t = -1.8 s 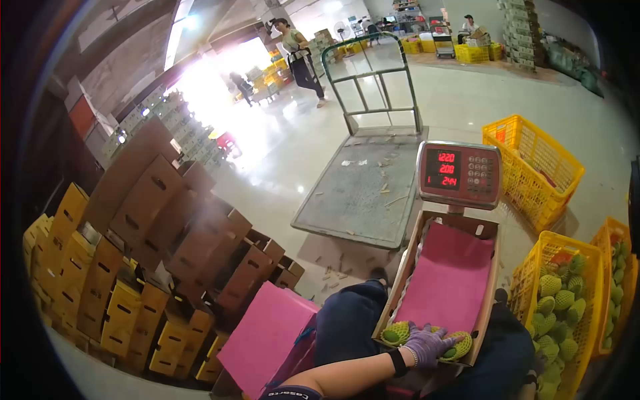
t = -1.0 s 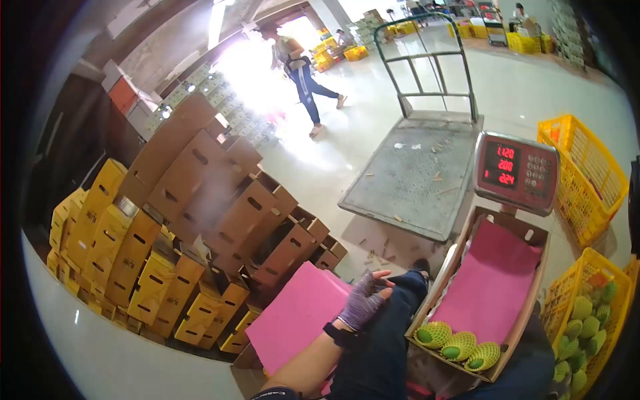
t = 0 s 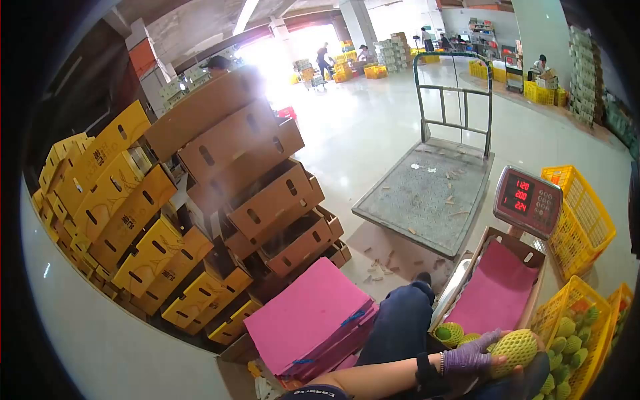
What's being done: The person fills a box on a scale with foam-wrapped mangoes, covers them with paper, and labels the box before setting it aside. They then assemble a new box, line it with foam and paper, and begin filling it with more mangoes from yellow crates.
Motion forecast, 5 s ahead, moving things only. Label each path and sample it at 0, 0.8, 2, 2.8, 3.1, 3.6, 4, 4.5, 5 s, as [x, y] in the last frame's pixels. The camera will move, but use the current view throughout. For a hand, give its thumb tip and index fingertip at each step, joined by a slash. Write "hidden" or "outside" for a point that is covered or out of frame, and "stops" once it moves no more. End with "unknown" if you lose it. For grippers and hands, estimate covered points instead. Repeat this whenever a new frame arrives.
foam-netted green mango: [515, 349] [493, 307] [471, 309] stops
foam-netted green mango: hidden hidden [578, 358] [541, 353] [515, 336] [509, 328] [502, 324] hidden hidden
foam-netted green mango: hidden hidden hidden hidden hidden hidden [539, 363] [576, 345] [527, 319]
left hand: [505, 359]/[515, 336] [497, 311]/[494, 296] [551, 350]/[547, 350] [522, 343]/[522, 343] [514, 326]/[513, 316] [502, 331]/[510, 316] [491, 331]/[499, 316] [531, 329]/[524, 317] [530, 320]/[533, 305]

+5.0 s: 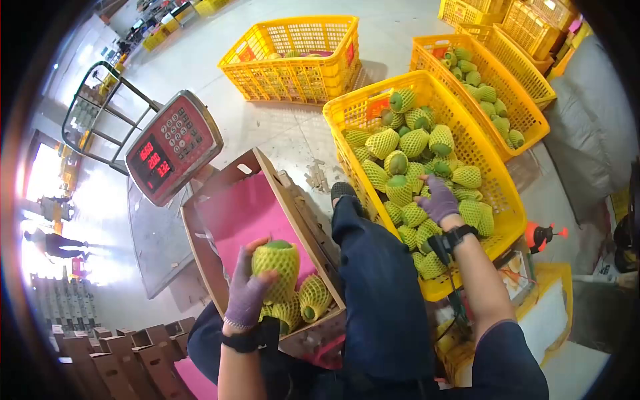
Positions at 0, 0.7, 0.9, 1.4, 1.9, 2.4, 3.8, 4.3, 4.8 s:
foam-netted green mango: [275, 270] [296, 260] [293, 266] stops
foam-netted green mango: hidden [425, 197] [388, 239] [330, 272] [233, 254] [236, 264] [228, 269] stops
foam-netted green mango: hidden hidden hidden hidden [408, 201] [419, 202] [254, 255] stops
foam-netted green mango: hidden hidden hidden hidden hidden hidden [416, 228] [263, 229] [278, 233]
left hand: [275, 273]/[268, 241] [311, 270]/[293, 237] [345, 264]/[349, 214] [306, 268]/[327, 251] [240, 261]/[226, 236] [247, 276]/[235, 252] [292, 263]/[309, 250] [264, 232]/[246, 214] [293, 244]/[275, 219]
right hand: [416, 198]/[422, 176] [437, 188]/[442, 182] [400, 229]/[411, 209] [342, 235]/[355, 235] [409, 213]/[399, 200] [428, 190]/[426, 176] [417, 257]/[431, 215] [456, 220]/[459, 211] [431, 152]/[433, 137]

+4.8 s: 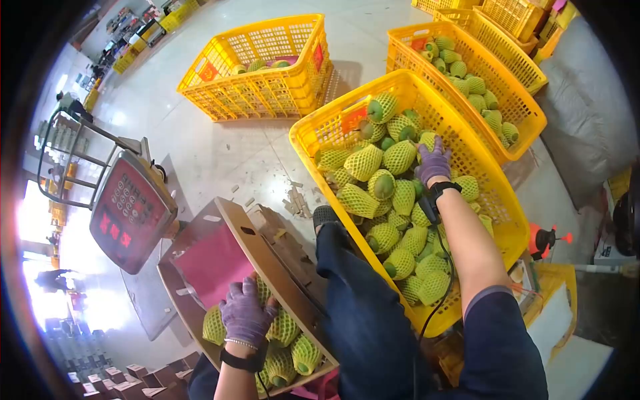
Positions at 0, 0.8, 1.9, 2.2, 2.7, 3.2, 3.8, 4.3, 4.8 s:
foam-netted green mango: [428, 146] [336, 336] [230, 331] [198, 293] [206, 297] [196, 299] stops
foam-netted green mango: [399, 157] [399, 157] [399, 157] [401, 156] [412, 159] [308, 334] [316, 390] [221, 270] [225, 276]
left hand: [275, 301]/[251, 276] [343, 365]/[317, 312] [253, 349]/[224, 299] [209, 301]/[198, 276] [223, 307]/[212, 283] [284, 345]/[298, 288] outside/[318, 344] [230, 281]/[221, 259] [228, 290]/[214, 260]
right hand: [421, 168]/[422, 149] [352, 302]/[342, 286] [359, 260]/[338, 260] [396, 155]/[416, 148] [415, 163]/[427, 154] [347, 353]/[353, 275] [333, 377]/[317, 360] [392, 193]/[395, 174] [358, 171]/[351, 145]

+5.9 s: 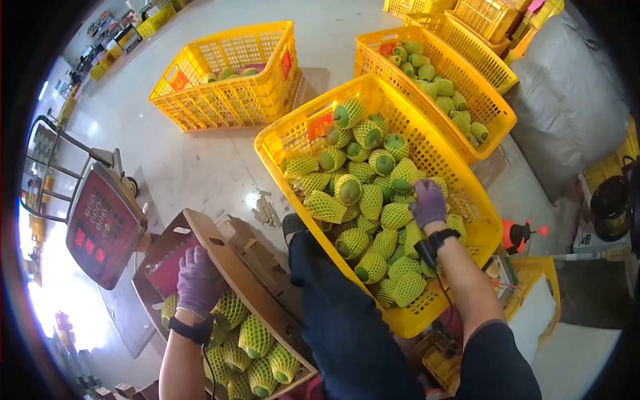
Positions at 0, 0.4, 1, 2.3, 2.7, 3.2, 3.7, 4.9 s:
foam-netted green mango: [404, 175] [400, 173] [330, 351] [153, 290] stops
foam-netted green mango: hidden hidden hidden [348, 206] [276, 354] [163, 258] [154, 261] [155, 312]
foam-netted green mango: hidden hidden hidden hidden [396, 219] [396, 219] [365, 204] [403, 252]
left hand: [226, 278]/[205, 252] [222, 278]/[201, 247] [344, 371]/[307, 342] [184, 296]/[163, 268] [316, 355]/[276, 323] [172, 268]/[159, 248] [159, 270]/[146, 251] [257, 362]/[248, 315]
right hand: [412, 205]/[413, 186] [403, 182]/[404, 164] [362, 389]/[328, 282] [362, 194]/[363, 180] [302, 302]/[307, 283] [399, 217]/[404, 201] [378, 213]/[379, 204] [424, 226]/[426, 217]

